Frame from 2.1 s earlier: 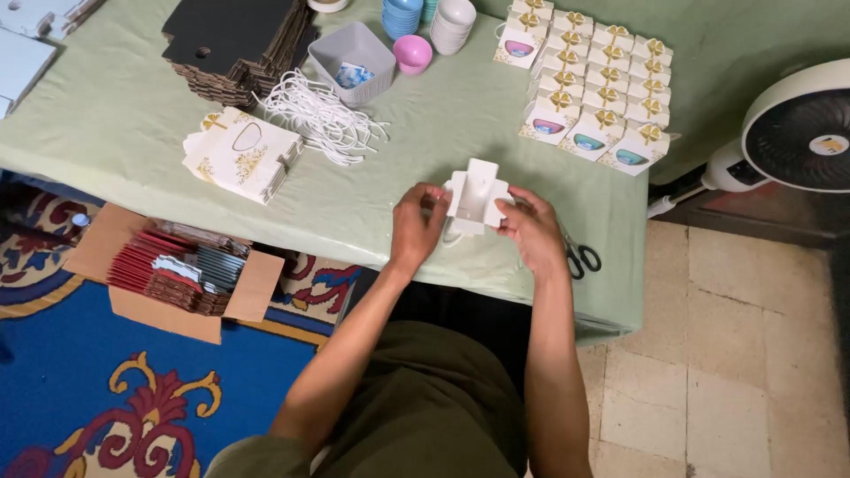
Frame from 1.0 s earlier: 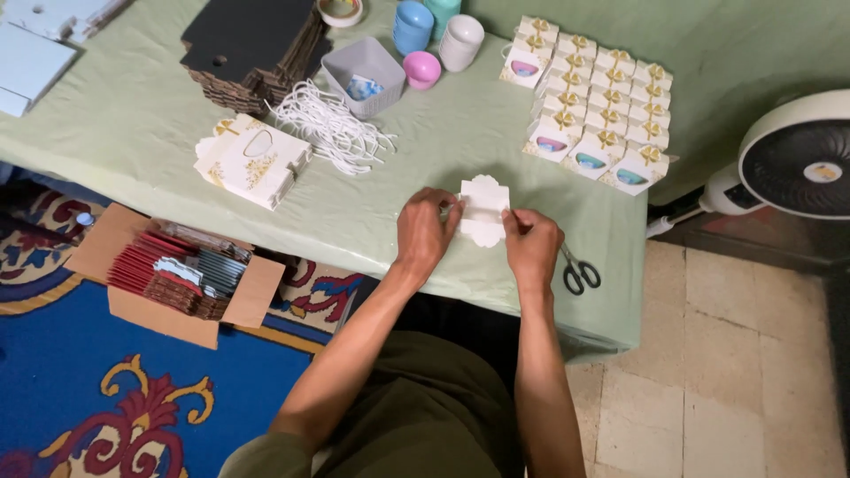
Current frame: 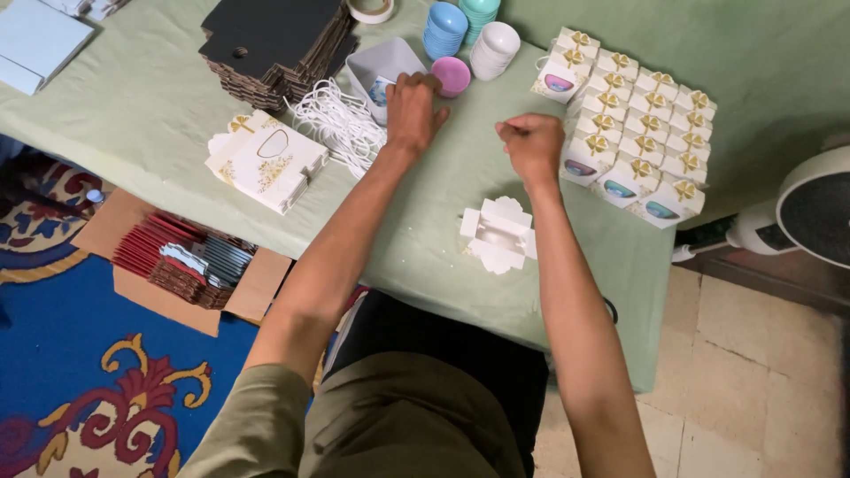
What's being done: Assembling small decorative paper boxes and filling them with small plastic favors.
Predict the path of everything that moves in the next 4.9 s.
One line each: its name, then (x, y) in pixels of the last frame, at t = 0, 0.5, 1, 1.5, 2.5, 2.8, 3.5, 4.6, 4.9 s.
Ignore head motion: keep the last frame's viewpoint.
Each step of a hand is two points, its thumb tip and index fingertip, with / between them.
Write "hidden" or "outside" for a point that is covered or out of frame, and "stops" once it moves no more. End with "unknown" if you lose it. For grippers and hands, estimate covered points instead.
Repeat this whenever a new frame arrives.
small pink plastic bowl: (450, 74) (447, 74) (449, 77) (452, 78) (496, 124) (515, 178) (508, 220) (501, 229) (501, 225)
left hand: (442, 113)/(438, 89) (458, 102)/(424, 62) (455, 103)/(427, 74) (459, 105)/(428, 75) (506, 108)/(476, 139) (528, 156)/(481, 190) (515, 213)/(508, 204) (497, 219)/(486, 227) (497, 216)/(490, 222)
right hand: (497, 123)/(500, 129) (464, 78)/(465, 78) (468, 84)/(462, 80) (472, 85)/(465, 78) (521, 115)/(518, 112) (543, 167)/(540, 163) (530, 208)/(526, 209) (513, 227)/(503, 223) (513, 223)/(505, 217)

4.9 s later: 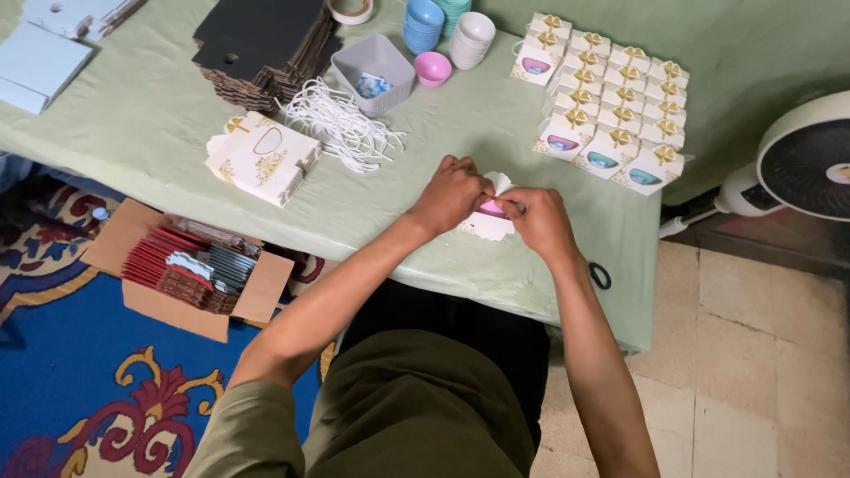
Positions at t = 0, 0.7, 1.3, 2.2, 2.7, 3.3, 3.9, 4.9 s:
white and gold paper favor box: (490, 210) (492, 210) (471, 212) (471, 212) (471, 212) (471, 212) (471, 212) (493, 204)
small blue and white packet: hidden hidden hidden (366, 84) (375, 89) (378, 82) (435, 94) (502, 199)
left hand: (486, 198)/(480, 205) (487, 201)/(485, 201) (373, 92)/(384, 99) (342, 72)/(344, 72) (354, 76)/(355, 75) (369, 71)/(366, 70) (434, 82)/(440, 72) (466, 234)/(488, 205)
right hand: (503, 205)/(494, 199) (507, 205)/(501, 196) (428, 113)/(430, 112) (370, 91)/(369, 80) (375, 90)/(375, 81) (378, 79)/(373, 71) (442, 96)/(442, 92) (514, 198)/(512, 190)

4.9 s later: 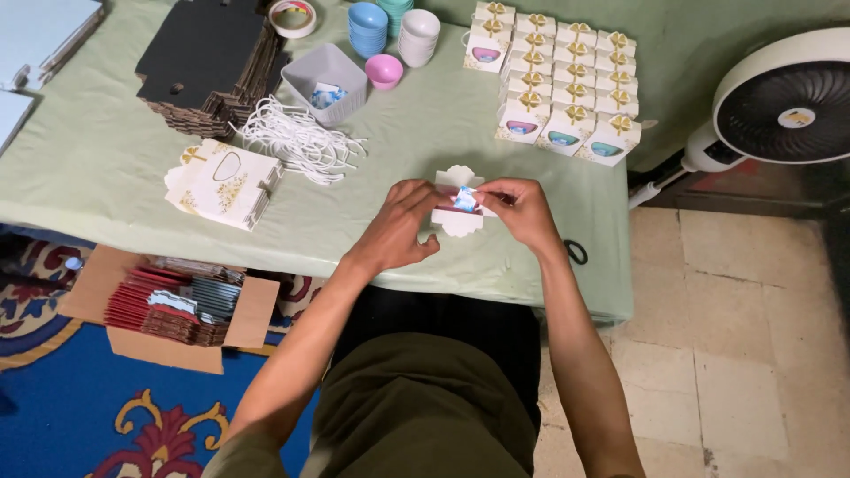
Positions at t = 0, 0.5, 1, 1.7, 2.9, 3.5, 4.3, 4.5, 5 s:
small blue and white packet: (465, 199) (460, 197) (457, 174) (455, 199) (450, 220) hidden hidden hidden hidden
left hand: (433, 239)/(450, 208) (441, 207)/(444, 205) (442, 182)/(447, 178) (443, 177)/(447, 172) (441, 201)/(443, 203) (413, 205)/(405, 196) (440, 212)/(444, 201) (438, 209)/(444, 202) (439, 210)/(429, 195)
right hand: (476, 196)/(473, 189) (468, 200)/(464, 189) (470, 181)/(463, 172) (466, 176)/(463, 175) (488, 186)/(498, 179) (488, 214)/(503, 205) (475, 215)/(485, 208) (471, 214)/(477, 206) (466, 213)/(479, 205)

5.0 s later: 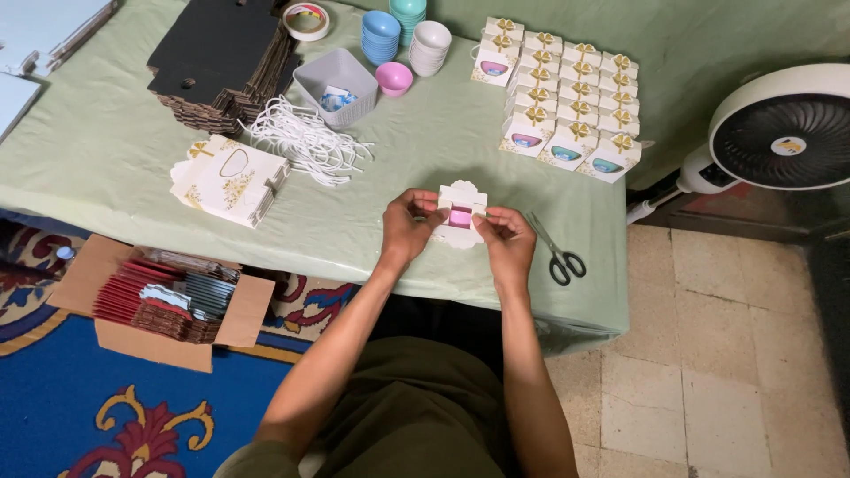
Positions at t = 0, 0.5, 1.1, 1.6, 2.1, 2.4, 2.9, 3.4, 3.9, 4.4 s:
left hand: (446, 214)/(436, 199) (444, 208)/(436, 200) (444, 198)/(437, 197) (451, 224)/(445, 210) (441, 207)/(449, 204) (443, 192)/(454, 206) (442, 206)/(437, 203) (445, 230)/(444, 201) (451, 235)/(441, 204) (450, 235)/(441, 202)
right hand: (473, 218)/(485, 210) (473, 214)/(487, 213) (475, 210)/(493, 209) (472, 203)/(484, 194) (473, 219)/(489, 207) (470, 226)/(477, 215) (466, 231)/(474, 213) (467, 231)/(474, 209) (464, 225)/(489, 195) (457, 225)/(459, 202)

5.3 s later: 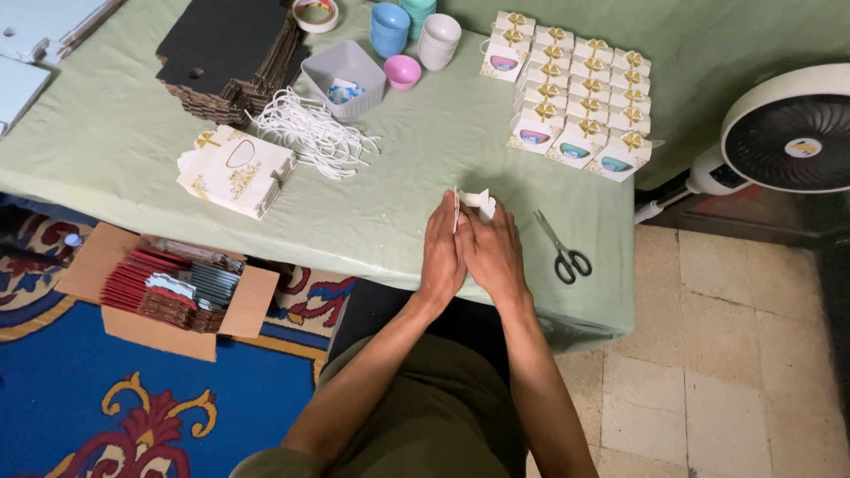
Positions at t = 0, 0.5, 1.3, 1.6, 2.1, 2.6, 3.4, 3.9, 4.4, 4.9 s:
left hand: (461, 226)/(452, 193) (463, 227)/(452, 193) (463, 229)/(455, 194) (466, 233)/(458, 194) (469, 234)/(460, 195) (444, 205)/(452, 182) (457, 208)/(455, 208) (464, 206)/(457, 200) (462, 207)/(457, 195) (481, 225)/(461, 212)
right hand: (460, 219)/(455, 202) (472, 221)/(476, 189) (470, 236)/(475, 204) (467, 239)/(471, 204) (473, 233)/(483, 201) (471, 233)/(476, 201) (469, 234)/(471, 235) (473, 227)/(480, 230) (471, 228)/(494, 226) (490, 229)/(491, 219)

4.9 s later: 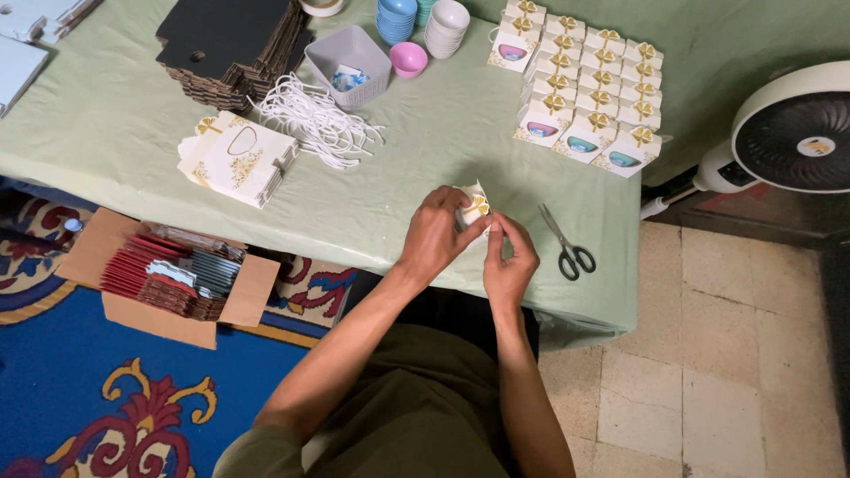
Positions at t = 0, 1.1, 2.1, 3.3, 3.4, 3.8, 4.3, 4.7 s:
left hand: (486, 219)/(466, 205) (472, 202)/(464, 204) stops
right hand: (495, 223)/(496, 213) (474, 226)/(486, 217) (474, 218)/(480, 210) (470, 210)/(483, 193) (470, 211)/(485, 193) (466, 220)/(487, 195) (478, 216)/(481, 212) (479, 216)/(479, 216)

